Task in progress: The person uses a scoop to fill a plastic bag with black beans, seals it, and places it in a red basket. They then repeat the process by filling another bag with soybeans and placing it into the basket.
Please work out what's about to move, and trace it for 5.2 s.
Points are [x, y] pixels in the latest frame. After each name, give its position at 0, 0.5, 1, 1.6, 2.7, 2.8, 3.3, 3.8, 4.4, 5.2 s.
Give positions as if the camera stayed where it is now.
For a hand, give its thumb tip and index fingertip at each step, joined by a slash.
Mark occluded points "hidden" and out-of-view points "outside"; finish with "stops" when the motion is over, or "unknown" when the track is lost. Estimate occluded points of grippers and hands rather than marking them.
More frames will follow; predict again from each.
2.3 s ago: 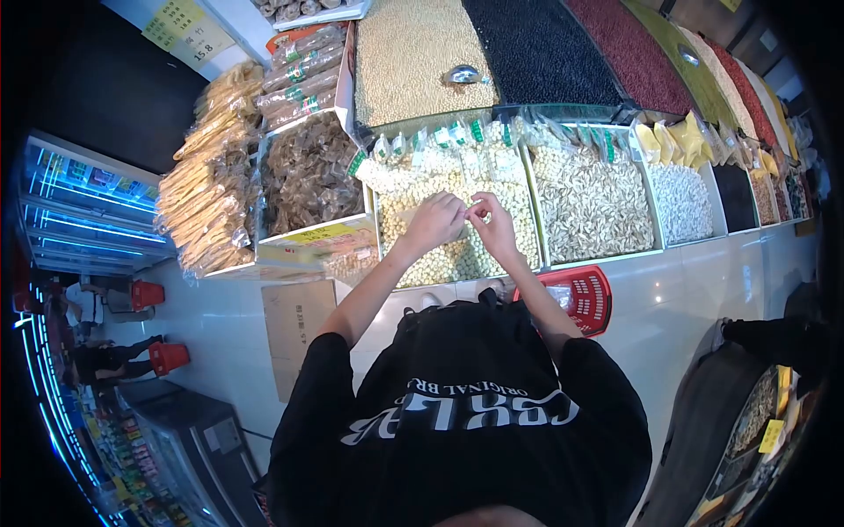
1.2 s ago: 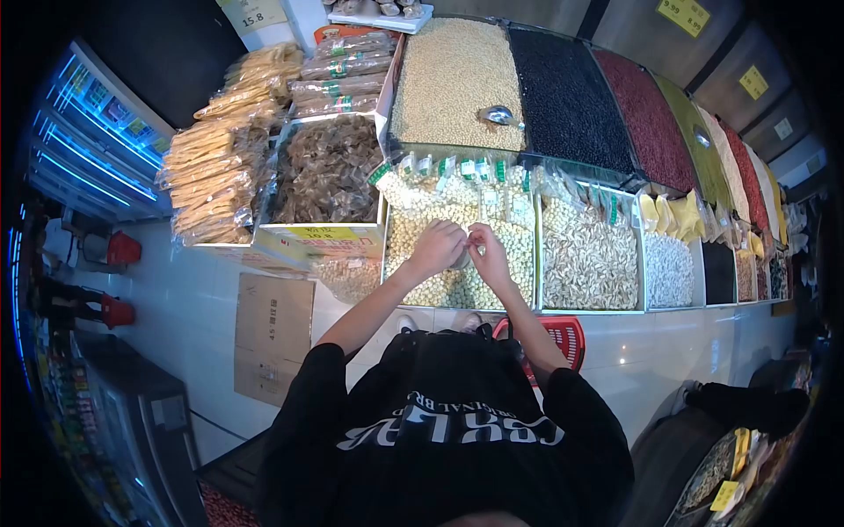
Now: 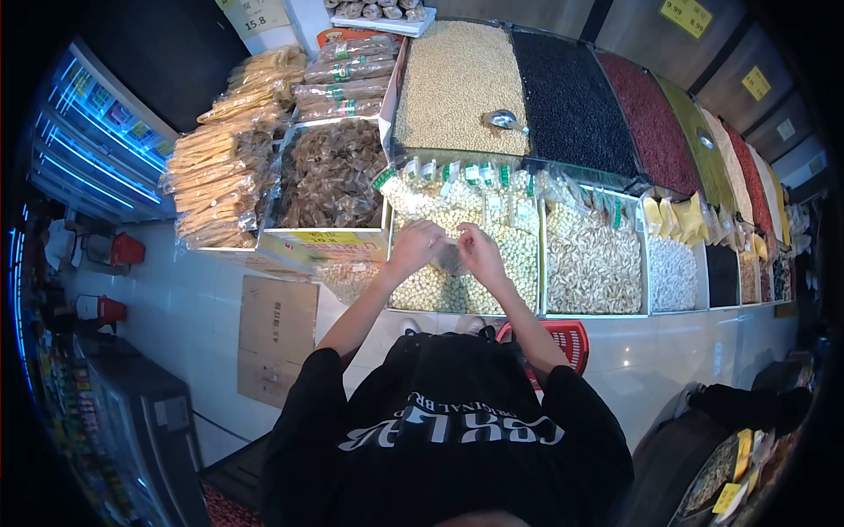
clear zip bag of soybeans: [450, 257] [447, 258] [447, 260] [481, 253] [516, 241] [521, 260] [561, 322] [568, 363] [494, 366] [494, 366]
red shopping basket with black handles: [550, 350] [550, 350] [550, 350] [550, 350] [550, 350] [550, 350] [550, 350] [550, 350] [550, 350] [527, 362]
left hand: [442, 241]/[439, 238] [442, 243]/[441, 241] [445, 251]/[442, 248] [471, 240]/[474, 236] [490, 286]/[495, 252] [489, 275]/[483, 238] [555, 314]/[546, 311] [474, 337]/[469, 332] [420, 369]/[416, 368] [420, 432]/[415, 418]
right hand: [463, 244]/[462, 227] [454, 243]/[455, 225] [452, 249]/[450, 235] [494, 264]/[505, 233] [508, 256]/[505, 245] [513, 272]/[518, 254] [583, 324]/[582, 323] [577, 372]/[578, 372] [529, 355]/[517, 359] [482, 372]/[478, 377]

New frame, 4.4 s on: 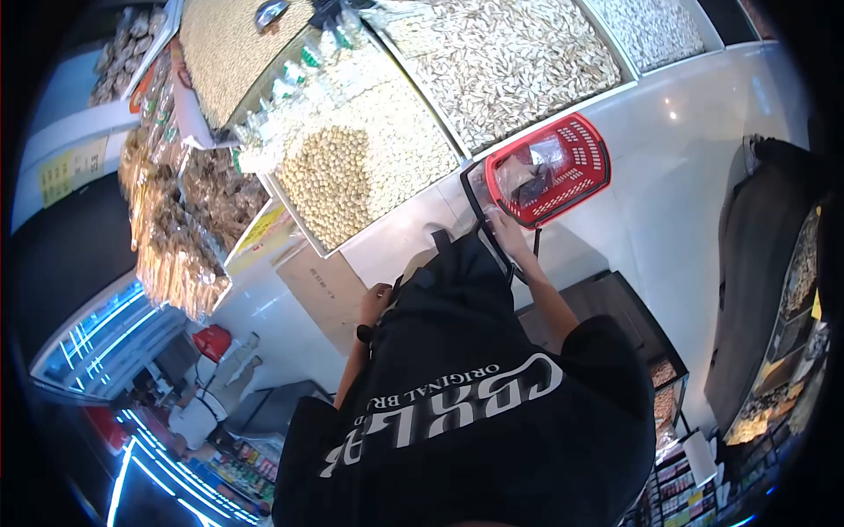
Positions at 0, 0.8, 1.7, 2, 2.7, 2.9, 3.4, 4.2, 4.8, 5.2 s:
red shopping basket with black handles: [547, 170] [529, 190] [561, 216] [552, 220] [561, 222] [565, 238] [569, 242] [563, 204] [535, 210] [474, 233]
left hand: [389, 289]/[390, 287] [431, 344]/[420, 332] [557, 338]/[554, 336] [568, 346]/[568, 345] [663, 307]/[658, 306] [668, 316]/[660, 313] [690, 289]/[685, 288] [706, 212]/[700, 211] [683, 210]/[676, 212] [623, 222]/[618, 217]
right hand: [491, 211]/[485, 219] [465, 245]/[465, 252] [556, 351]/[553, 340] [574, 346]/[572, 338] [667, 303]/[661, 297] [668, 309]/[662, 304] [691, 283]/[685, 279] [701, 203]/[696, 199] [681, 200]/[676, 196] [618, 209]/[614, 206]

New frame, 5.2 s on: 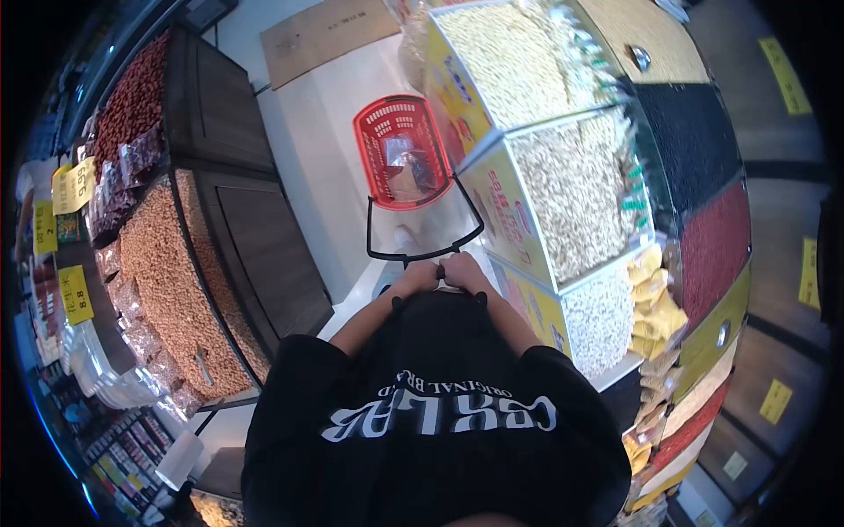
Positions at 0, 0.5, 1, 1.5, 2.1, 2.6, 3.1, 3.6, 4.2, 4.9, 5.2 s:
clear zip bag of soybeans: [404, 184] [404, 184] [404, 184] [404, 184] [404, 184] [404, 184] [404, 184] [404, 184] [393, 78] [383, 79] [404, 12]
red shopping basket with black handles: [402, 152] [380, 101] [374, 39] [379, 26] [390, 25] [383, 29] [377, 31] [384, 19] [388, 23] [390, 25] [385, 19]
left hand: [434, 281]/[436, 278] [391, 197]/[392, 192] [381, 71]/[386, 69] [386, 4]/[379, 8] [435, 11]/[425, 13] [419, 19]/[416, 15] [382, 54]/[380, 52] [354, 75]/[349, 79] [401, 61]/[402, 62] [381, 64]/[381, 65] [391, 8]/[390, 8]
right hand: [447, 274]/[448, 271] [404, 186]/[399, 185] [393, 68]/[391, 68] [421, 57]/[420, 59] [460, 69]/[455, 81] [447, 50]/[446, 56] outside [430, 4]/outside [421, 14]/[423, 6] [419, 13]/[421, 7] [429, 5]/outside

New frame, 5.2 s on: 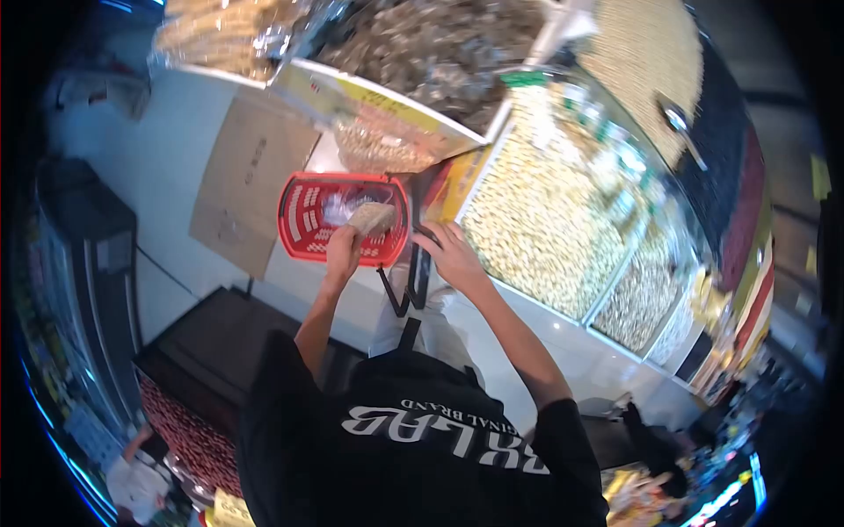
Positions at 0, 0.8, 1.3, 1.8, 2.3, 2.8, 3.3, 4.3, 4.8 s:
clear zip bag of soybeans: [371, 219] [633, 416] [660, 299] [728, 251] [669, 283] [600, 249] [593, 252] [654, 236] [636, 221]
red shopping basket with black handles: [343, 219] [358, 228] stops
left hand: [358, 236]/[356, 235] [658, 434]/[681, 407] [658, 324]/[660, 273] [718, 305]/[727, 277] [682, 299]/[688, 268] [629, 248]/[624, 241] [631, 268]/[624, 259] [678, 207]/[678, 204] [630, 272]/[633, 245]
right hand: [436, 252]/[418, 236] [598, 444]/[622, 392] [659, 329]/[658, 312] [696, 328]/[716, 286] [682, 308]/[686, 284] [621, 260]/[621, 253] [617, 263]/[609, 277] [694, 286]/[683, 303] [674, 311]/[663, 315]

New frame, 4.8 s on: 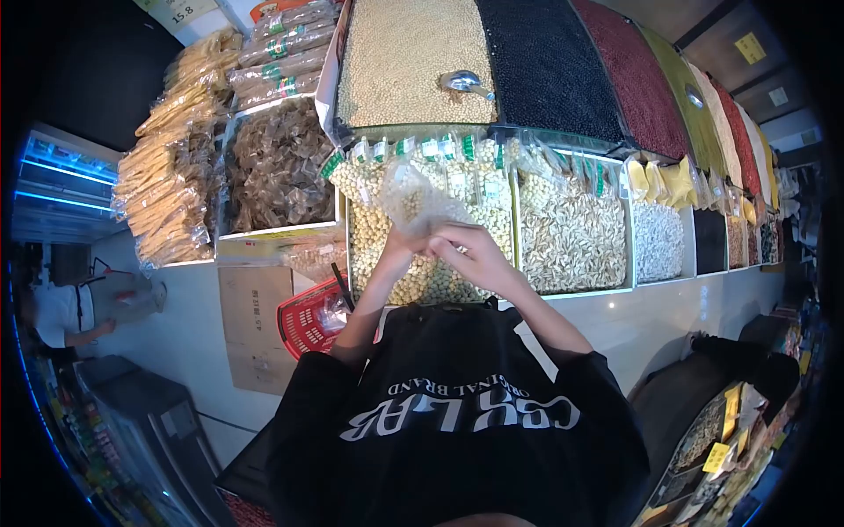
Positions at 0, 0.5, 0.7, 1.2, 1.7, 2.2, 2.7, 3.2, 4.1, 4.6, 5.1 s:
clear zip bag of soybeans: [415, 202] [429, 155] [423, 96] [421, 77] [372, 73] stops
red shopping basket with black handles: [319, 320] [319, 320] [319, 320] [319, 320] [319, 320] [315, 326] [341, 341] [389, 341] [416, 337] [472, 328] [481, 325]
left hand: [433, 239]/[432, 218] [431, 170]/[427, 156] [410, 95]/[408, 98] [393, 60]/[392, 57] [327, 99]/[323, 99] [363, 314]/[348, 305] [371, 378]/[374, 387] [470, 372]/[467, 379] [492, 343]/[488, 350] [569, 336]/[560, 341] [581, 338]/[570, 345]
right hand: [436, 245]/[438, 253] [436, 185]/[438, 160] [437, 108]/[437, 112] [449, 59]/[450, 53] [419, 86]/[428, 63] [459, 315]/[457, 312] [471, 316]/[467, 308] [631, 365]/[625, 365] [637, 280]/[626, 283] stops

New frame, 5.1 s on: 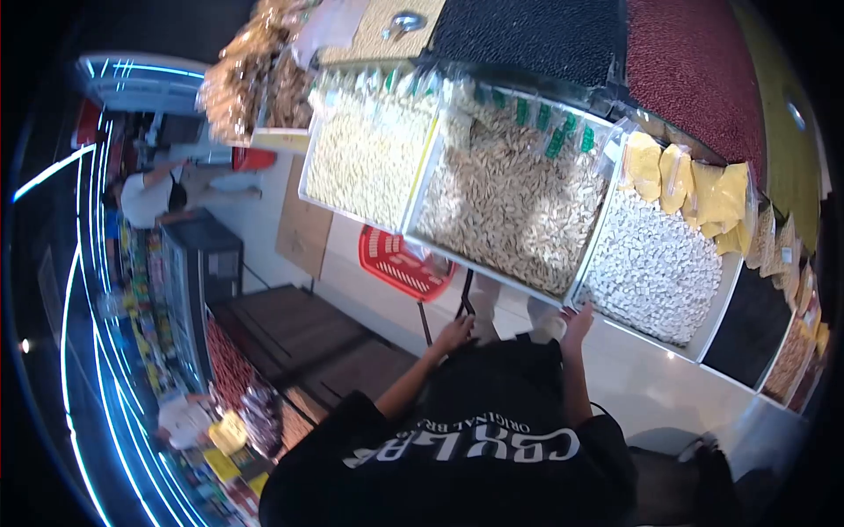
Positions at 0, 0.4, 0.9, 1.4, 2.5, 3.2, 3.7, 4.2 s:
clear zip bag of black beans: hidden hidden [411, 248] [429, 247] [453, 306] [421, 220] [459, 165] [508, 166]
left hand: [475, 324]/[469, 326] [452, 301]/[453, 298] [429, 253]/[432, 255] [443, 247]/[450, 252] [425, 324]/[427, 341] [450, 264]/[465, 211] [444, 202]/[455, 181] [452, 191]/[432, 138]
right hand: [588, 301]/[580, 300] [598, 311]/[594, 306] [579, 312]/[584, 316] [583, 292]/[577, 299] [478, 333]/[473, 313] [425, 251]/[484, 143] [464, 192]/[487, 164] [499, 181]/[515, 162]

